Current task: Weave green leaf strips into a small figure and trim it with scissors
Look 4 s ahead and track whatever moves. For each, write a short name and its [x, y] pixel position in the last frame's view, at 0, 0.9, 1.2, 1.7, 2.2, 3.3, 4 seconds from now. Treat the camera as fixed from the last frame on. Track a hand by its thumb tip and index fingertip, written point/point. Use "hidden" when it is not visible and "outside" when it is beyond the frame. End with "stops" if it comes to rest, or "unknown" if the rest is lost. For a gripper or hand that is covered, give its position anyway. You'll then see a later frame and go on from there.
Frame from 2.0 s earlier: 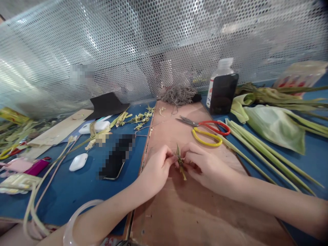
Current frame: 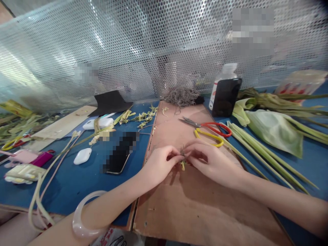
left hand: [184, 156]/[183, 161] [182, 153]/[181, 157] [182, 155]/[181, 160] [184, 156]/[183, 162] [181, 155]/[182, 161] [179, 159]/[180, 157] [180, 163]/[182, 161]
right hand: [189, 156]/[184, 158] [185, 157]/[182, 162] [183, 160]/[183, 164] [185, 162]/[183, 162] [182, 162]/[182, 163] [183, 161]/[186, 164] [183, 162]/[187, 164]

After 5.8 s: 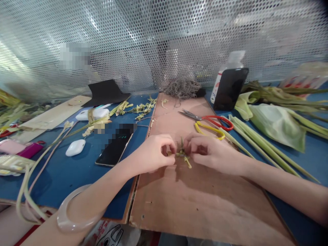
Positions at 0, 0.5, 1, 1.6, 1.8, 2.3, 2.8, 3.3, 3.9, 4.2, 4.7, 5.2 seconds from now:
small woven green leaf figure: [182, 152] [183, 157] [182, 153] [181, 149] [183, 148] [179, 149] [177, 148] [176, 149] [178, 150] [178, 148] stops
left hand: [174, 157]/[175, 157] [181, 163]/[183, 154] [173, 151]/[176, 155] [163, 149]/[171, 153] [164, 147]/[171, 152] [174, 154]/[168, 154] [172, 154]/[169, 152] [170, 151]/[171, 149] [172, 157]/[171, 153] [174, 155]/[176, 148] [177, 154]/[178, 149] [178, 152]/[176, 144]
right hand: [194, 156]/[199, 159] [191, 156]/[196, 158] [193, 157]/[199, 159] [196, 151]/[198, 155] [197, 151]/[199, 155] [192, 157]/[194, 160] [194, 162]/[194, 165] [185, 151]/[177, 148] [187, 152]/[177, 149] [186, 149]/[175, 149] [184, 149]/[176, 152] [183, 146]/[174, 143]

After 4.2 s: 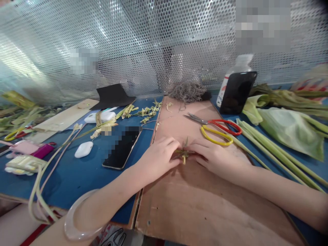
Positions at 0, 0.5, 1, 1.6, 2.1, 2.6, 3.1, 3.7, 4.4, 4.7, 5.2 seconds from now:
small woven green leaf figure: [184, 152] [184, 153] [183, 150] [188, 145] [189, 146] [189, 147] [188, 145] [189, 147] [189, 150] [188, 151] [184, 158]
left hand: [180, 159]/[182, 153] [183, 158]/[184, 154] [184, 156]/[182, 149] [185, 148]/[184, 142] [187, 150]/[186, 144] [189, 151]/[186, 145] [187, 149]/[183, 143] [188, 152]/[183, 145] [184, 151]/[185, 146] [183, 153]/[187, 149] [178, 155]/[182, 156]
right hand: [192, 154]/[182, 153] [191, 154]/[182, 156] [190, 151]/[181, 147] [194, 147]/[190, 146] [195, 147]/[192, 150] [197, 148]/[193, 153] [198, 147]/[192, 149] [195, 149]/[192, 152] [200, 143]/[191, 140] [199, 152]/[192, 154] [198, 162]/[193, 164]

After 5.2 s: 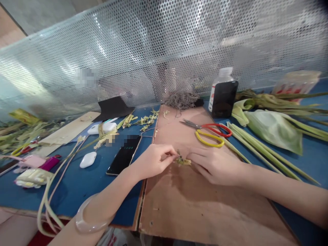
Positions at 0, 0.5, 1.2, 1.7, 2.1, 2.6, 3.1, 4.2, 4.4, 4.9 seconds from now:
left hand: [175, 158]/[179, 159] [172, 162]/[175, 166] [175, 156]/[176, 158] [181, 155]/[181, 155] [183, 157]/[182, 156] [181, 155]/[178, 154] [181, 156]/[180, 156] stops
right hand: [194, 163]/[190, 166] [194, 170]/[194, 175] [197, 159]/[190, 163] [190, 150]/[187, 153] [186, 153]/[186, 154] [187, 156]/[182, 156] [187, 156]/[182, 155] [185, 156]/[182, 155] [184, 160]/[182, 161] [185, 158]/[182, 162]

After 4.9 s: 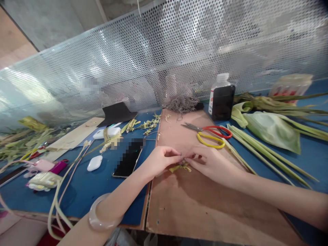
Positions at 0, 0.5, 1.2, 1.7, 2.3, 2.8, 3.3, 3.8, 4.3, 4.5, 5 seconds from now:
left hand: [185, 159]/[183, 159] [184, 159]/[183, 160] [182, 164]/[184, 160] [183, 164]/[183, 157] [185, 165]/[186, 162] [184, 167]/[185, 165] [182, 166]/[183, 166] [179, 162]/[180, 163] stops
right hand: [188, 159]/[186, 162] [187, 164]/[182, 166] [187, 163]/[185, 166] [188, 164]/[186, 166] [189, 164]/[188, 165] [187, 163]/[187, 164] [189, 164]/[183, 166] [190, 162]/[187, 165] [193, 159]/[192, 164] [193, 161]/[191, 166] [192, 165]/[190, 170]

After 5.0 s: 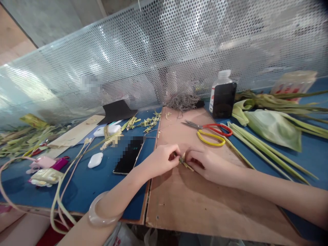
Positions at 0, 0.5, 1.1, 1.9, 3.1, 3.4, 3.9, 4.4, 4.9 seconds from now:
small woven green leaf figure: [182, 161] [182, 162] [181, 160] [183, 160] [182, 162] [184, 163] [184, 158] [183, 156] [182, 152]
left hand: [179, 158]/[182, 158] [179, 155]/[178, 157] [175, 153]/[175, 154] [181, 160]/[187, 158] [188, 174]/[182, 161] [184, 169]/[181, 167] [179, 157]/[181, 162] [176, 157]/[178, 159] [175, 154]/[177, 156]
right hand: [191, 162]/[189, 167] [190, 164]/[190, 172] [193, 164]/[192, 170] [194, 172]/[190, 167] [189, 161]/[184, 162] [189, 158]/[187, 164] [193, 158]/[190, 162] [196, 159]/[196, 162] [194, 153]/[193, 158]

